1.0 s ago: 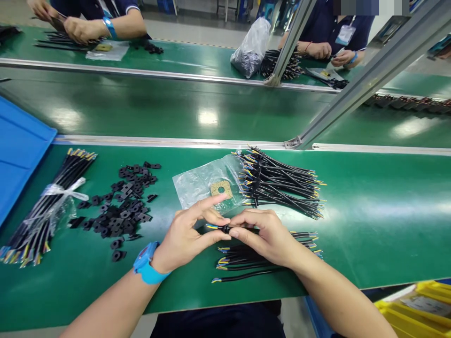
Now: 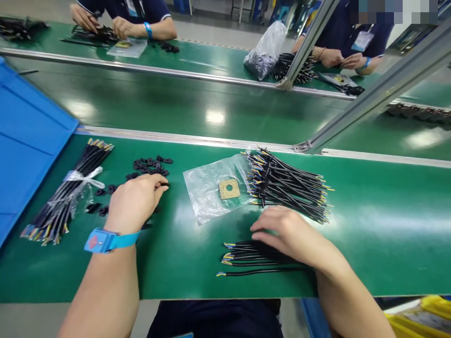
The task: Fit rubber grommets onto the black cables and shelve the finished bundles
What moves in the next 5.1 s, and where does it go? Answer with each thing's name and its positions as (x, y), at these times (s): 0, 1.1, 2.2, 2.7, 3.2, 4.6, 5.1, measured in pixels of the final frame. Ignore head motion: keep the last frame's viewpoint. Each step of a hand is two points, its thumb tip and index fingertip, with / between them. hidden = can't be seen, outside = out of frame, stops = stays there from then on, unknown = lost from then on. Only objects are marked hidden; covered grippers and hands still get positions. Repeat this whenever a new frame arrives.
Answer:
black cable: hidden (269, 215) (258, 218) (255, 220) (244, 226) hidden hidden
black rubber grommet: hidden (189, 178) (214, 196) (222, 211) (229, 225) hidden hidden
left hand: (166, 184)/(168, 184) (196, 183)/(195, 176) (218, 202)/(215, 194) (227, 217)/(222, 209) unknown
right hand: (254, 232)/(253, 230) (251, 203)/(239, 197) (252, 213)/(236, 204) (250, 225)/(241, 213) (232, 229)/(230, 227) (249, 207)/(243, 206) (252, 208)/(242, 200)

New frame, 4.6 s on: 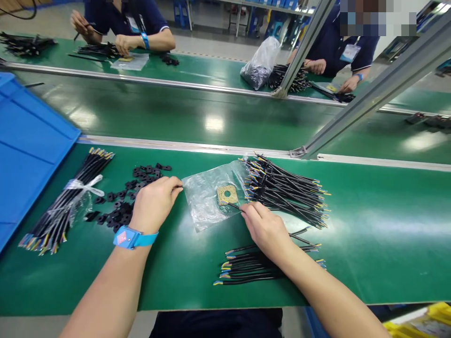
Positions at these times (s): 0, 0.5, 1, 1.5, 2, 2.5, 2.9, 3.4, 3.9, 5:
black cable: (271, 225) (274, 226) (251, 217) (252, 218) (257, 229) (260, 232) (259, 233) (266, 231) hidden hidden
black rubber grommet: hidden (174, 194) (212, 200) (214, 207) (224, 214) (235, 227) (236, 228) (240, 226) hidden hidden
left hand: (178, 188)/(180, 187) (177, 196)/(180, 190) (214, 200)/(215, 192) (214, 207)/(217, 199) (226, 217)/(224, 207) (231, 230)/(235, 224) (233, 230)/(235, 224) (224, 224)/(226, 212) (168, 175)/(171, 164) (175, 179)/(177, 175)
right hand: (247, 213)/(241, 212) (251, 214)/(241, 206) (253, 219)/(238, 206) (254, 221)/(240, 205) (251, 231)/(239, 220) (243, 228)/(239, 232) (239, 233)/(237, 232) (249, 227)/(242, 226) (259, 224)/(256, 221) (244, 249)/(246, 249)

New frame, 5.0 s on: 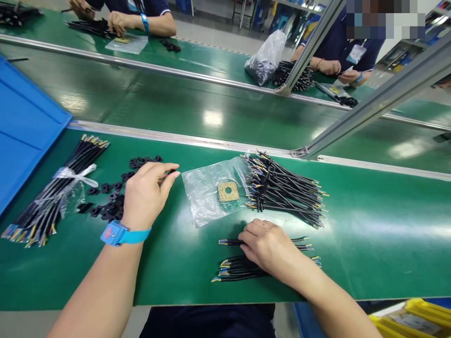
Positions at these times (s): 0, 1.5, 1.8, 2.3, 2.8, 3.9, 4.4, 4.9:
black cable: hidden (255, 221) (258, 221) (259, 230) (256, 237) hidden hidden hidden
black rubber grommet: (170, 172) (215, 195) (217, 199) (227, 220) (234, 229) hidden hidden hidden
black cable: (261, 242) (261, 242) (261, 242) (261, 242) (261, 242) (262, 222) (269, 227) (253, 219)
black rubber grommet: hidden hidden hidden hidden hidden hidden (193, 178) (211, 194)
left hand: (176, 173)/(178, 168) (218, 199)/(216, 193) (222, 207)/(216, 199) (231, 225)/(229, 217) (237, 232)/(236, 228) (178, 174)/(180, 171) (197, 184)/(194, 173) (213, 197)/(214, 189)
right hand: (243, 245)/(245, 246) (252, 217)/(237, 203) (253, 221)/(239, 206) (246, 227)/(239, 221) (238, 230)/(232, 236) (247, 218)/(245, 218) (252, 212)/(244, 209) (256, 220)/(243, 208)

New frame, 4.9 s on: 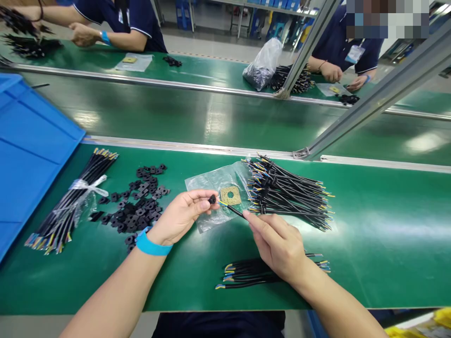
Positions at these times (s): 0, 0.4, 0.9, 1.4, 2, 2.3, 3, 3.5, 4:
black cable: (254, 223) (261, 230) (264, 239) (265, 241) (259, 236) (259, 248) (262, 239) (268, 240) (267, 239)
black rubber grommet: (212, 199) (217, 203) (231, 232) (232, 236) (231, 234) (232, 246) (233, 226) (239, 235) (240, 233)
left hand: (214, 202)/(216, 194) (221, 210)/(221, 200) (239, 245)/(239, 227) (243, 249)/(241, 231) (243, 245)/(239, 229) (242, 258)/(242, 243) (242, 248)/(243, 208) (239, 241)/(241, 231) (239, 238)/(244, 229)
right hand: (258, 223)/(243, 212) (258, 230)/(243, 218) (248, 235)/(242, 233) (247, 236)/(240, 238) (247, 241)/(241, 234) (240, 248)/(238, 255) (246, 232)/(246, 231) (248, 239)/(243, 242) (246, 238)/(241, 238)

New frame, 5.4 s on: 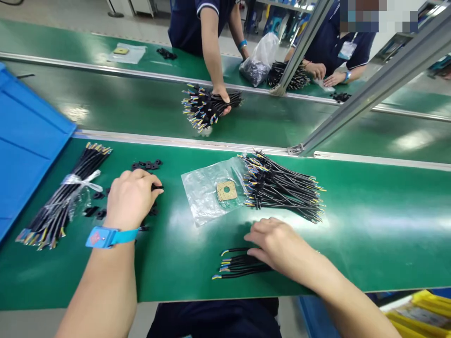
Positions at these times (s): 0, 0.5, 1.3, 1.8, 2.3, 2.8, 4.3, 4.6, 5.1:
black cable: (261, 249) (267, 215) (253, 211) (251, 218) (253, 224) (253, 233) hidden hidden hidden
black rubber grommet: (156, 188) (177, 194) (205, 191) (208, 200) (223, 214) (230, 228) hidden hidden hidden
black cable: hidden hidden hidden hidden hidden hidden (261, 258) (263, 224) (265, 224)
left hand: (162, 185)/(159, 187) (175, 195)/(176, 198) (207, 194)/(206, 189) (212, 200)/(211, 198) (226, 220)/(224, 212) (234, 232)/(231, 226) (159, 190)/(154, 190) (176, 197)/(173, 199) (181, 208)/(184, 206)
right hand: (249, 247)/(251, 246) (243, 205)/(236, 202) (247, 209)/(237, 199) (247, 214)/(234, 206) (239, 222)/(234, 218) (232, 227)/(231, 236) (245, 256)/(242, 256) (239, 209)/(230, 204) (238, 211)/(227, 202)

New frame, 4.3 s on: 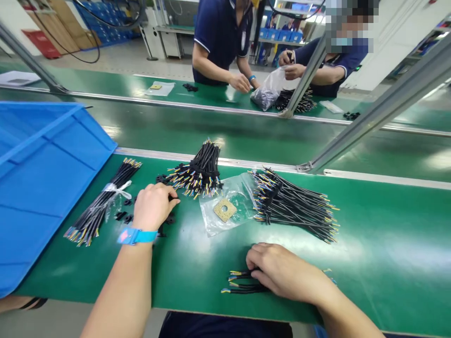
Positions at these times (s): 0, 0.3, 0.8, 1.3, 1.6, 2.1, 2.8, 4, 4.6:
black cable: (271, 274) (274, 238) (275, 239) (264, 229) (265, 231) (273, 236) (269, 249) hidden hidden
black rubber grommet: hidden hidden (198, 215) (223, 208) (225, 210) (229, 221) (243, 240) hidden hidden
black cable: hidden hidden hidden hidden hidden hidden hidden (268, 273) (274, 236)
left hand: (177, 199)/(174, 199) (192, 207)/(189, 208) (196, 218)/(199, 215) (226, 209)/(223, 206) (228, 212)/(225, 208) (233, 222)/(227, 217) (244, 244)/(246, 237) (178, 207)/(174, 203) (190, 214)/(191, 218)
right hand: (255, 270)/(252, 270) (250, 222)/(241, 217) (248, 224)/(237, 215) (261, 228)/(246, 216) (260, 232)/(243, 220) (256, 241)/(247, 230) (247, 239)/(245, 247) (260, 280)/(261, 276) (250, 226)/(244, 224)

